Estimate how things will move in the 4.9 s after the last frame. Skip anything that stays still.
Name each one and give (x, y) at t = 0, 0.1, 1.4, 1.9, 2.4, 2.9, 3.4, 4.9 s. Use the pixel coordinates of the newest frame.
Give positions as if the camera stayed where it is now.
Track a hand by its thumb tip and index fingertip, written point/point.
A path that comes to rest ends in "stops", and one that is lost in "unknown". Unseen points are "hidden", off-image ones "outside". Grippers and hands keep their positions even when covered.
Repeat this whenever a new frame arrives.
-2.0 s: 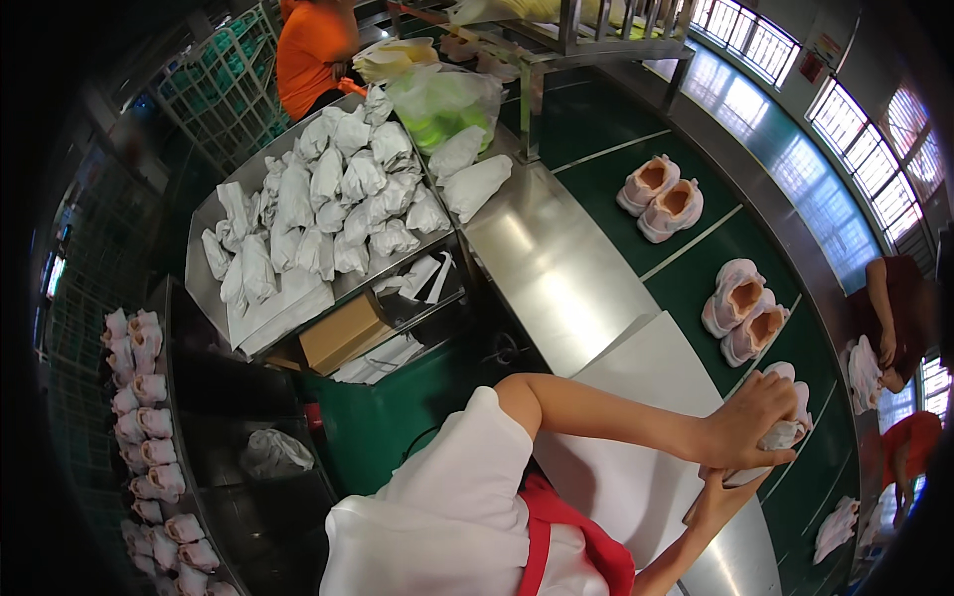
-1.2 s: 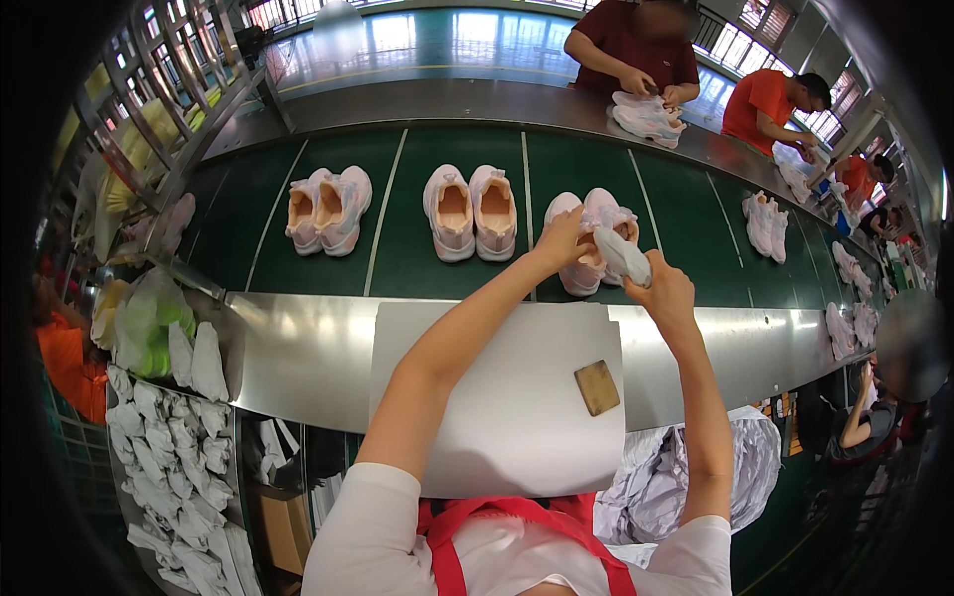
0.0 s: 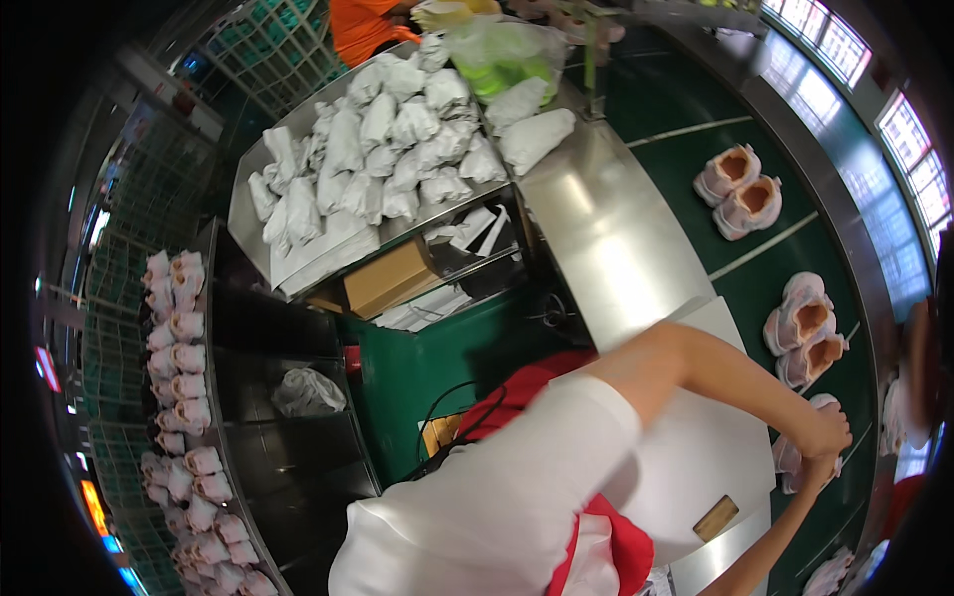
white paper stuffing wad: hidden hidden (723, 315) (736, 359) (805, 380) (825, 347) (801, 363) (832, 376)
white paper stuffing wad: hidden hidden (702, 248) (653, 243) (653, 243) (653, 243) (653, 243) (768, 322)
left hand: (818, 455)/(830, 441) (801, 430)/(821, 428) (682, 345)/(699, 287) (751, 344)/(761, 302) (827, 320)/(827, 324) (827, 344)/(828, 342) (802, 356)/(823, 348) (772, 332)/(777, 308)
right hand: (813, 442)/(832, 430) (825, 441)/(843, 432) (689, 334)/(714, 310) (735, 389)/(746, 347) (789, 408)/(805, 407) (803, 353)/(812, 358) (812, 378)/(836, 373) (769, 347)/(776, 336)

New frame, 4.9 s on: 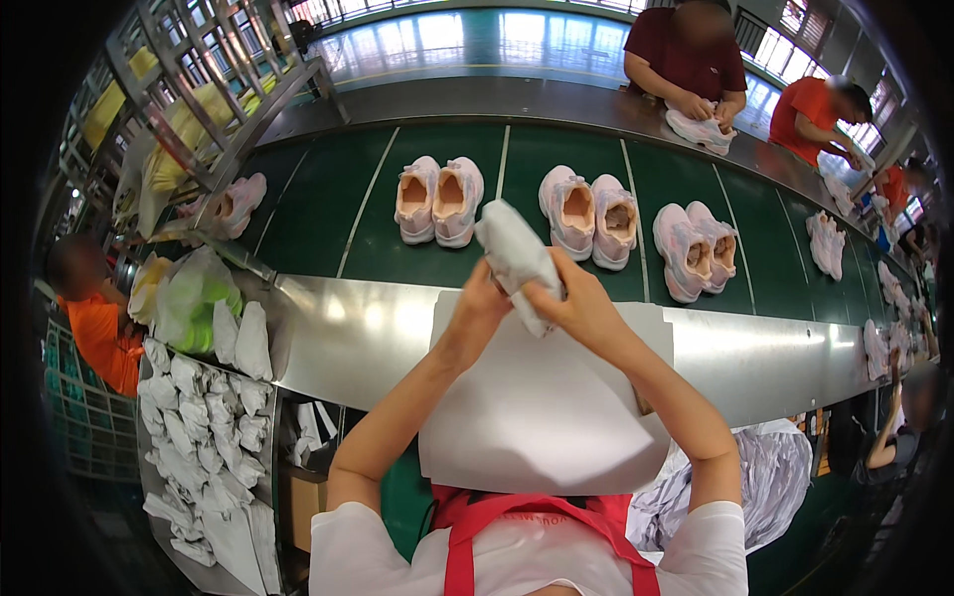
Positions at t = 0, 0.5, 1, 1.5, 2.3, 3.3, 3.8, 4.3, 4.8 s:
white paper stuffing wad: (517, 261) (592, 225) (581, 209) hidden hidden hidden hidden hidden hidden
white paper stuffing wad: hidden hidden hidden hidden hidden (163, 519) (537, 290) (530, 315) (522, 289)
white paper stuffing wad: hidden hidden hidden hidden hidden (148, 534) (392, 309) (352, 295) (352, 295)
left hand: (510, 278)/(512, 244) (561, 180)/(555, 181) (583, 189)/(574, 193) (657, 212)/(650, 199) (198, 519)/(164, 509) (180, 540)/(185, 539) (389, 370)/(400, 349) (490, 362)/(463, 295) (547, 287)/(536, 273)
right hand: (528, 283)/(532, 263) (603, 249)/(622, 234) (587, 231)/(594, 227) (647, 220)/(651, 192) (634, 235)/(629, 211) (605, 314)/(595, 289) (539, 318)/(542, 297) (553, 332)/(537, 306) (533, 345)/(555, 281)

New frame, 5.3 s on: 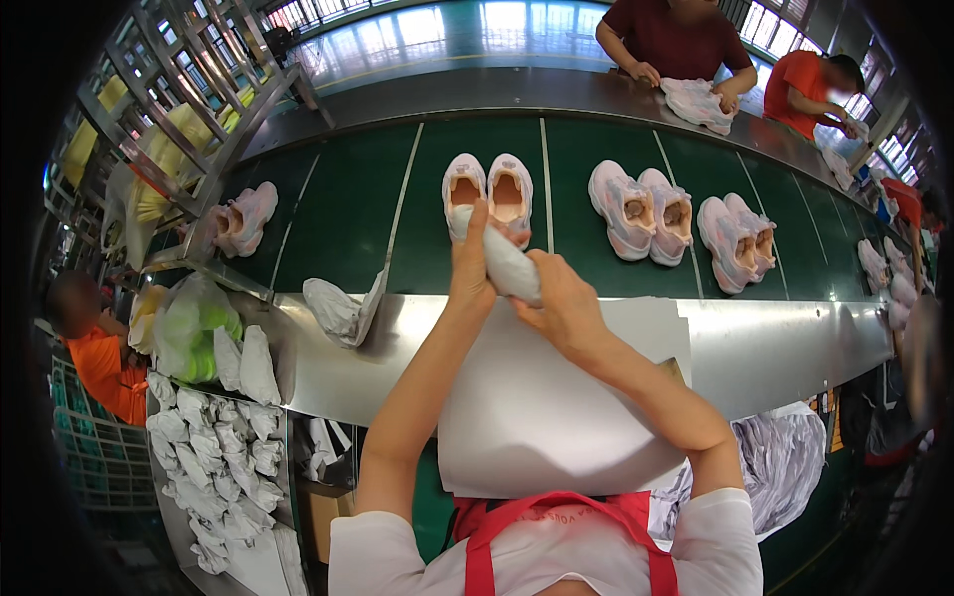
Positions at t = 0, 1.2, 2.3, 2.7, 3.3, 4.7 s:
white paper stuffing wad: (499, 256) (524, 212) hidden hidden hidden hidden
white paper stuffing wad: (343, 308) (343, 308) (380, 283) (442, 274) (465, 262) hidden
left hand: (483, 206)/(492, 219) (515, 212)/(518, 185) (404, 292)/(362, 276) (444, 272)/(439, 254) (444, 206)/(454, 219) (551, 178)/(549, 175)
right hand: (517, 303)/(530, 256) (535, 209)/(546, 190) (411, 302)/(413, 280) (465, 282)/(467, 260) (482, 294)/(496, 255) (535, 189)/(535, 181)

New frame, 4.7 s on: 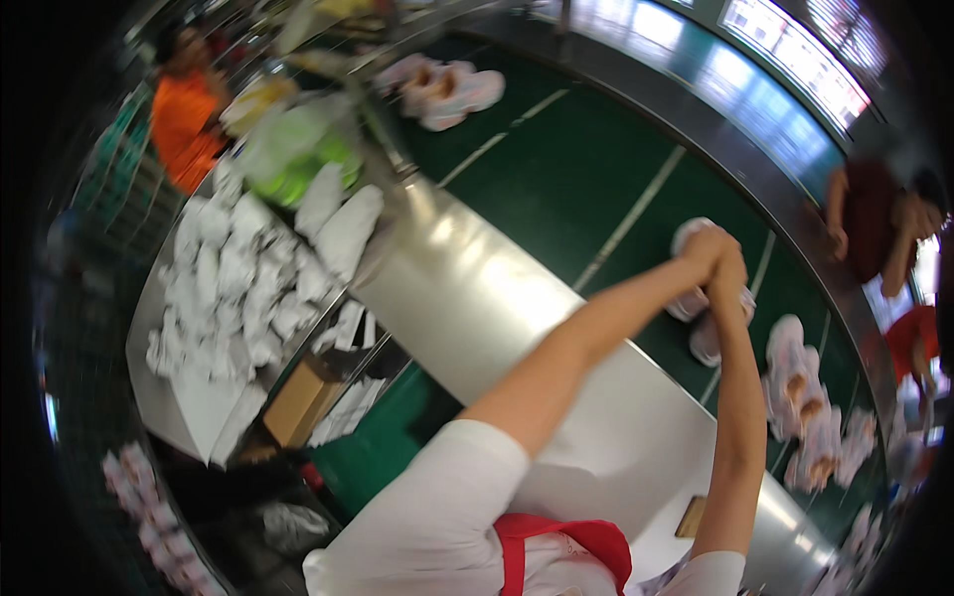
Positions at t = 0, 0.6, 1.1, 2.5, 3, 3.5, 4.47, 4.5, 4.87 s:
white work glove: hidden hidden hidden (545, 429) (673, 467) (683, 477) (694, 501) (687, 497) (681, 492)
left hand: (724, 258)/(722, 253) (446, 364)/(450, 355) (349, 381)/(347, 371) (448, 491)/(490, 453) (647, 489)/(667, 466) (671, 500)/(666, 499) (683, 496)/(684, 488) (686, 493)/(685, 486) (679, 528)/(674, 525)
right hand: (701, 255)/(706, 247) (690, 413)/(689, 401) (614, 463)/(608, 444) (715, 580)/(727, 558) (671, 505)/(700, 475) (680, 507)/(708, 483) (704, 511)/(726, 499) (708, 514)/(729, 504) (685, 507)/(683, 501)

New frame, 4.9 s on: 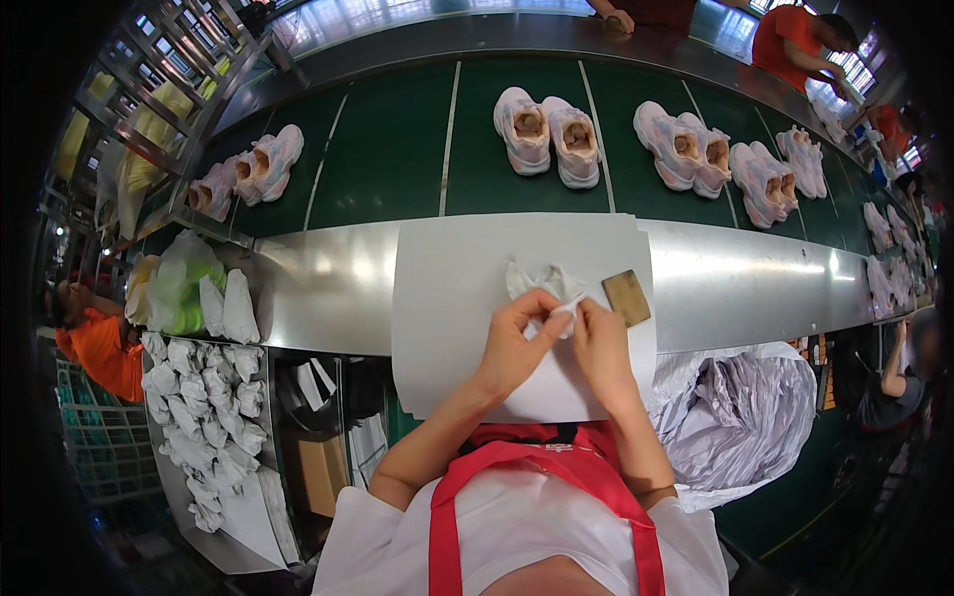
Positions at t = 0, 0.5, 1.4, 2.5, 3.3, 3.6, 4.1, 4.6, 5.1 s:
white work glove: (547, 292) (583, 282) (577, 332) (555, 335) (567, 260) (562, 261) (546, 262) (538, 264) (570, 270)
left hand: (569, 322)/(560, 323) (605, 349)/(598, 348) (536, 304)/(536, 295) (496, 290)/(496, 288) (549, 336)/(541, 324) (560, 320)/(546, 315) (554, 319)/(539, 326) (569, 342)/(552, 348) (504, 302)/(501, 291)
right hand: (578, 304)/(574, 302) (576, 268)/(564, 244) (568, 314)/(556, 296) (556, 347)/(540, 332) (576, 243)/(557, 226) (562, 253)/(543, 235) (586, 251)/(562, 229) (572, 241)/(533, 202) (619, 276)/(576, 243)

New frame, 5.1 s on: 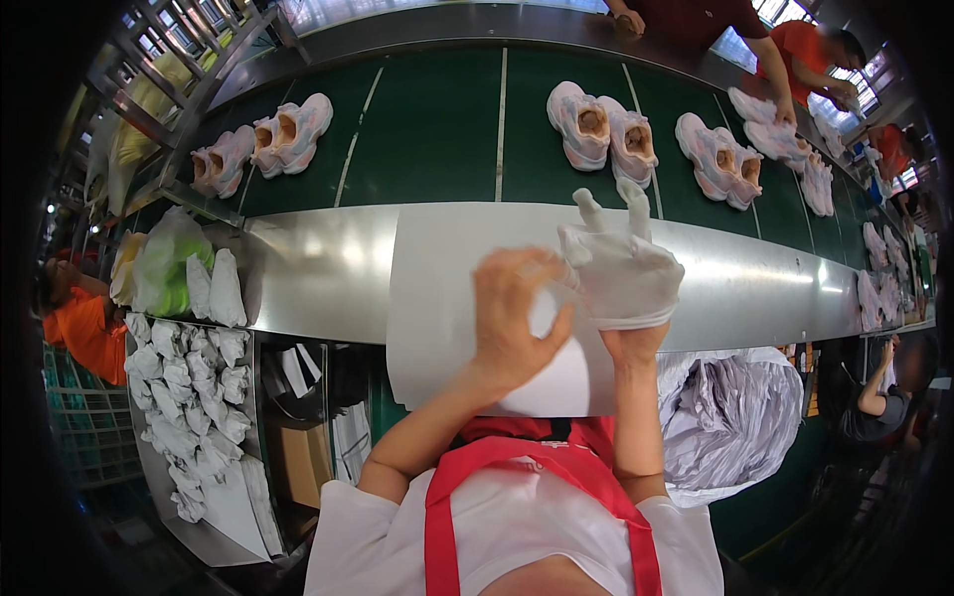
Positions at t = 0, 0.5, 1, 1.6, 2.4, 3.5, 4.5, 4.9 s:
white work glove: (622, 268) (613, 298) (587, 256) (683, 264) (706, 319) (660, 324) (665, 348) (678, 345)
left hand: (563, 294)/(564, 283) (543, 273)/(538, 267) (602, 343)/(595, 341) (650, 332)/(652, 317) (668, 371)/(676, 350) (637, 344)/(637, 319) (610, 318)/(611, 311) (608, 371)/(627, 342)
right hand: (668, 278)/(630, 242) (670, 309)/(630, 270) (623, 260)/(610, 203) (659, 235)/(717, 211) (760, 314)/(745, 256) (726, 316)/(675, 247) (637, 303)/(669, 277) (728, 310)/(697, 268)

